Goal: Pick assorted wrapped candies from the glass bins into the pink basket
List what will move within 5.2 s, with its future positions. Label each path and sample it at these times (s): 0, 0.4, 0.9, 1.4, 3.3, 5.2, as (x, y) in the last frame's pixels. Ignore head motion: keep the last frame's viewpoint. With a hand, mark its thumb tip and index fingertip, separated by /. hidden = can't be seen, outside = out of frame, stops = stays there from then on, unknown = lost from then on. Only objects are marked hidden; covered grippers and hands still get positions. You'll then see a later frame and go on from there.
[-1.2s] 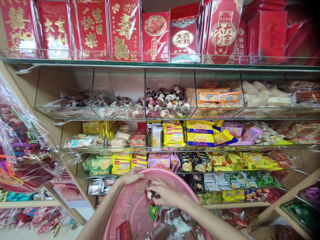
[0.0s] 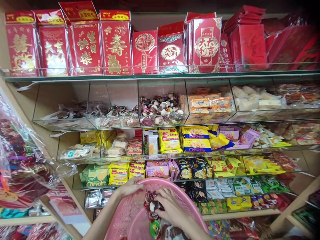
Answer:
pink plastic basket: (156, 219) (157, 211) (156, 211) (154, 218) (151, 203) (155, 204)
brown and white jelly cup: hidden hidden hidden hidden (152, 106) (160, 197)
left hand: (146, 187)/(146, 188) (146, 186)/(146, 187) (146, 186)/(145, 187) (145, 187)/(146, 188) (138, 188)/(141, 187) (142, 187)/(144, 187)
right hand: (157, 212)/(154, 204) (157, 215)/(158, 207) (156, 213)/(157, 204) (140, 228)/(139, 218) (151, 108)/(149, 101) (161, 149)/(157, 144)

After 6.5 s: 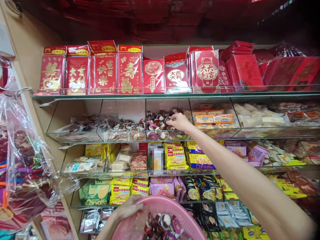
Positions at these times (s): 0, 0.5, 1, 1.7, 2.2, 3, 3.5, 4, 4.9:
pink plastic basket: (158, 223) (158, 218) (158, 213) (158, 211) (158, 211) (160, 233) outside (160, 233) (158, 230)
dark jelly cup with white end: hidden hidden (177, 119) (175, 121) (179, 122) (181, 141) (161, 215) (152, 219) (152, 219)
right hand: (167, 123)/(171, 124) (172, 115)/(172, 116) (172, 118)/(173, 118) (171, 124)/(170, 123) (176, 126)/(174, 123) (181, 145)/(177, 138) (165, 221)/(161, 215) (157, 195)/(156, 190) (173, 127)/(169, 115)

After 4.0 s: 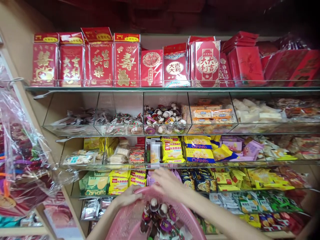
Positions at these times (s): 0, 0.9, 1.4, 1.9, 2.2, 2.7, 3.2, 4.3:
pink plastic basket: (155, 220) (153, 217) (150, 215) (150, 212) (150, 213) (148, 217) (147, 225) (146, 239)
purple-lidded jelly cup: hidden hidden hidden hidden hidden (150, 118) (154, 112) (151, 223)
left hand: (144, 196)/(146, 196) (140, 199)/(144, 198) (138, 198)/(140, 199) (137, 197)/(140, 195) (136, 197)/(138, 198) (133, 200)/(136, 198) stops
right hand: (153, 186)/(152, 182) (170, 121)/(166, 109) unknown

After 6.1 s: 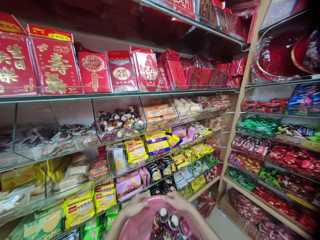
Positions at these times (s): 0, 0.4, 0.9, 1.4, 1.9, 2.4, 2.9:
pink plastic basket: (160, 223) outside outside (199, 223) (199, 208) (194, 214) (179, 215)
left hand: (150, 203)/(151, 205) (138, 214)/(142, 206) outside (157, 225)/(155, 218) (166, 199)/(162, 194) (159, 196)/(158, 191) (153, 185)/(152, 186)
right hand: (162, 197)/(172, 202) (165, 199)/(174, 207) (167, 197)/(175, 206) (200, 181)/(205, 190) (204, 173)/(208, 182) (203, 178)/(206, 189) (193, 183)/(197, 189)

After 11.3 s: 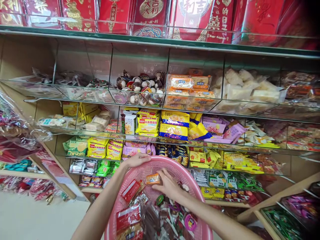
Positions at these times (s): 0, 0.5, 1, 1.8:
pink plastic basket: (158, 203) (158, 198) (158, 189) (162, 175)
right hand: (155, 185)/(156, 176) (154, 185)/(156, 173) (151, 188)/(153, 172) (187, 87)/(187, 72)

